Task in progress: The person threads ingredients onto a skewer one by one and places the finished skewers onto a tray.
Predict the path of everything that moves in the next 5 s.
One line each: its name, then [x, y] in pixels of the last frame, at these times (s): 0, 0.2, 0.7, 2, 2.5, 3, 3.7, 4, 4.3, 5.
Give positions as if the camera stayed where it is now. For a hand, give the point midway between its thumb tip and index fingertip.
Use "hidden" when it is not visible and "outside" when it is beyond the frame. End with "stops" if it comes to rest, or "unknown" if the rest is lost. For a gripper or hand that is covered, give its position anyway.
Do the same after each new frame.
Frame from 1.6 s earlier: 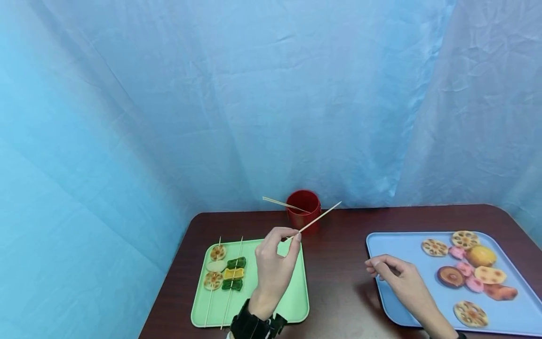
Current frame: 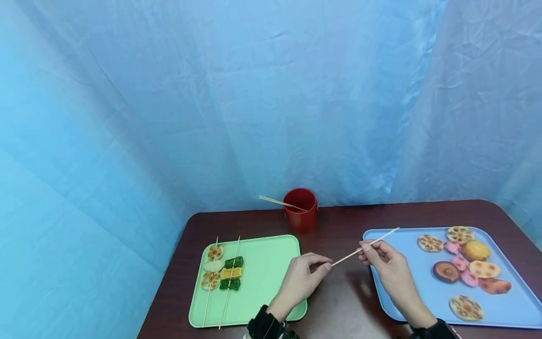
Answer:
wooden skewer: [353, 253] [353, 255] [341, 253] [321, 252] [321, 253] [321, 255] [325, 259] [327, 260] [331, 264] [334, 265]
lotus root slice: [467, 308] [467, 308] [467, 308] [467, 308] [463, 308] [464, 307] [421, 268] [407, 252] [399, 242] [384, 235]
left hand: [332, 261] [333, 267] [326, 267] [310, 265] [311, 266] [310, 268] [313, 272] [315, 273] [317, 275] [317, 278]
right hand: [363, 242] [363, 243] [370, 246] [453, 295] [453, 304] [454, 303] [419, 258] [406, 241] [401, 231] [389, 226]

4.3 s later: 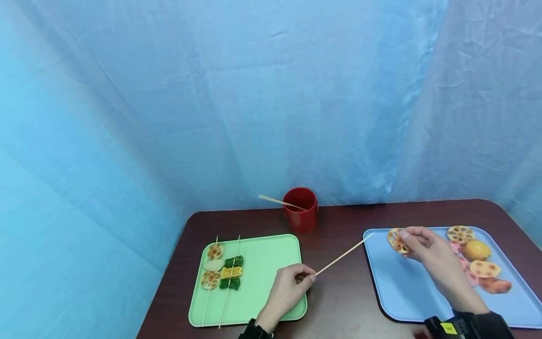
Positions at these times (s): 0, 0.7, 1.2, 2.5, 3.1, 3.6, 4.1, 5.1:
wooden skewer: [331, 264] [334, 264] [334, 263] [338, 263] [339, 262] [340, 261] [337, 258] [319, 257]
lotus root slice: [399, 241] [384, 235] [382, 234] [358, 249] [351, 253] [345, 257] [339, 257] [320, 255]
left hand: [317, 274] [317, 277] [315, 275] [327, 272] [335, 268] [337, 267] [333, 266] [316, 263]
right hand: [401, 231] [390, 226] [387, 224] [362, 242] [355, 242] [348, 246] [355, 246] [430, 252]

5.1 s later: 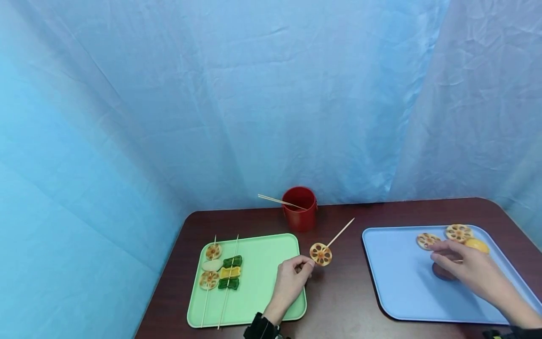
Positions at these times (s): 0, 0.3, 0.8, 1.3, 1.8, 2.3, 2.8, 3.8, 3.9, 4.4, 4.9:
wooden skewer: [318, 256] [318, 256] [319, 256] [319, 256] [320, 256] [321, 259] [326, 261] [336, 272] stops
lotus root slice: [320, 254] [320, 254] [320, 255] [320, 256] [320, 256] [323, 257] [327, 261] [335, 274] stops
brown mushroom cap: [443, 270] [444, 269] [443, 269] [444, 268] [440, 258] [415, 250] [392, 248] [382, 244] [381, 243] [378, 243] [375, 244]
left hand: [316, 263] [315, 263] [315, 263] [315, 263] [315, 264] [318, 266] [321, 269] [328, 281] stops
right hand: [430, 251] [438, 261] [442, 265] [440, 268] [435, 257] [412, 244] [388, 241] [381, 234] [381, 233] [378, 232] [375, 233]

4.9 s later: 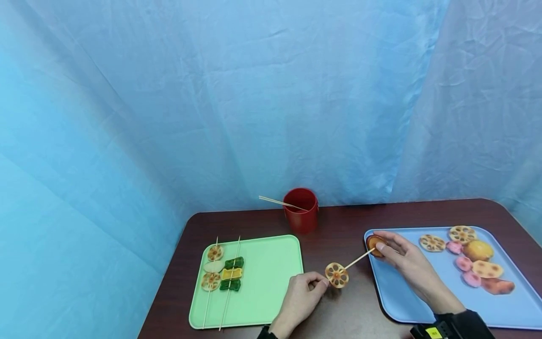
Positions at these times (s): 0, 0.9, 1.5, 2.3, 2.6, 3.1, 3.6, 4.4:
wooden skewer: [338, 273] [339, 269] [340, 268] [327, 261] [324, 260] stops
lotus root slice: [337, 275] [339, 270] [340, 269] [327, 263] [324, 261] stops
brown mushroom cap: [376, 246] [367, 245] [354, 254] [340, 249] [337, 247] stops
left hand: [330, 282] [333, 278] [335, 278] [321, 271] [319, 270] stops
right hand: [376, 235] [367, 239] [354, 245] [397, 237] [417, 233] [430, 234] [431, 237] [429, 239]

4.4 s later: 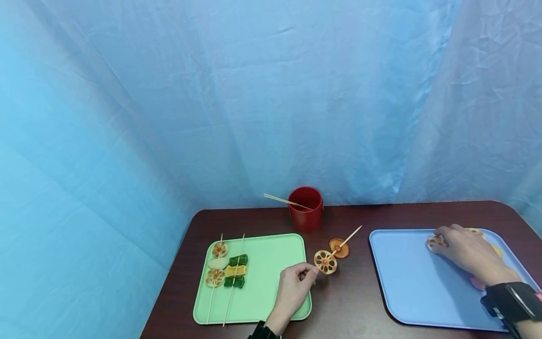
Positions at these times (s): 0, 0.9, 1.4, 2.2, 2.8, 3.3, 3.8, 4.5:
wooden skewer: [326, 261] [327, 260] [329, 262] [335, 265] stops
lotus root slice: [325, 262] [326, 262] [329, 263] [334, 267] stops
brown mushroom cap: [339, 248] [340, 247] [343, 249] [350, 254] stops
lotus root slice: [437, 244] [434, 250] [419, 250] [397, 242] [393, 234] [388, 233] [390, 235] [382, 236]
left hand: [320, 269] [321, 270] [324, 271] [328, 274] stops
right hand: [435, 241] [429, 247] [416, 246] [396, 233] [393, 225] [390, 224] [391, 225] [385, 227]

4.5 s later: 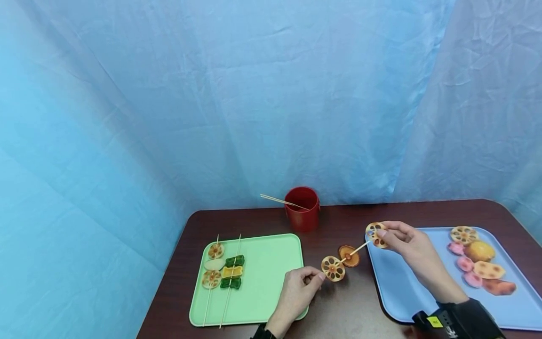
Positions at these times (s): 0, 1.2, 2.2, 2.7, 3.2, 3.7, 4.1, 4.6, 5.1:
wooden skewer: [335, 266] [336, 264] [329, 261] [325, 262] [300, 262] [267, 268] [253, 275] stops
lotus root slice: [333, 268] [333, 266] [324, 265] [320, 265] [297, 267] [266, 272] [254, 276] stops
brown mushroom cap: [348, 255] [348, 252] [340, 252] [335, 252] [309, 252] [275, 255] [258, 259] stops
lotus root slice: [377, 234] [363, 241] [353, 242] [348, 241] [320, 239] [280, 239] [260, 243] [255, 244] [256, 245]
left hand: [326, 275] [326, 274] [318, 271] [314, 273] [292, 275] [265, 284] [255, 289] [252, 289] [253, 267]
right hand: [380, 226] [366, 234] [356, 234] [351, 234] [357, 234] [354, 237] [351, 238] [352, 239] [356, 242]

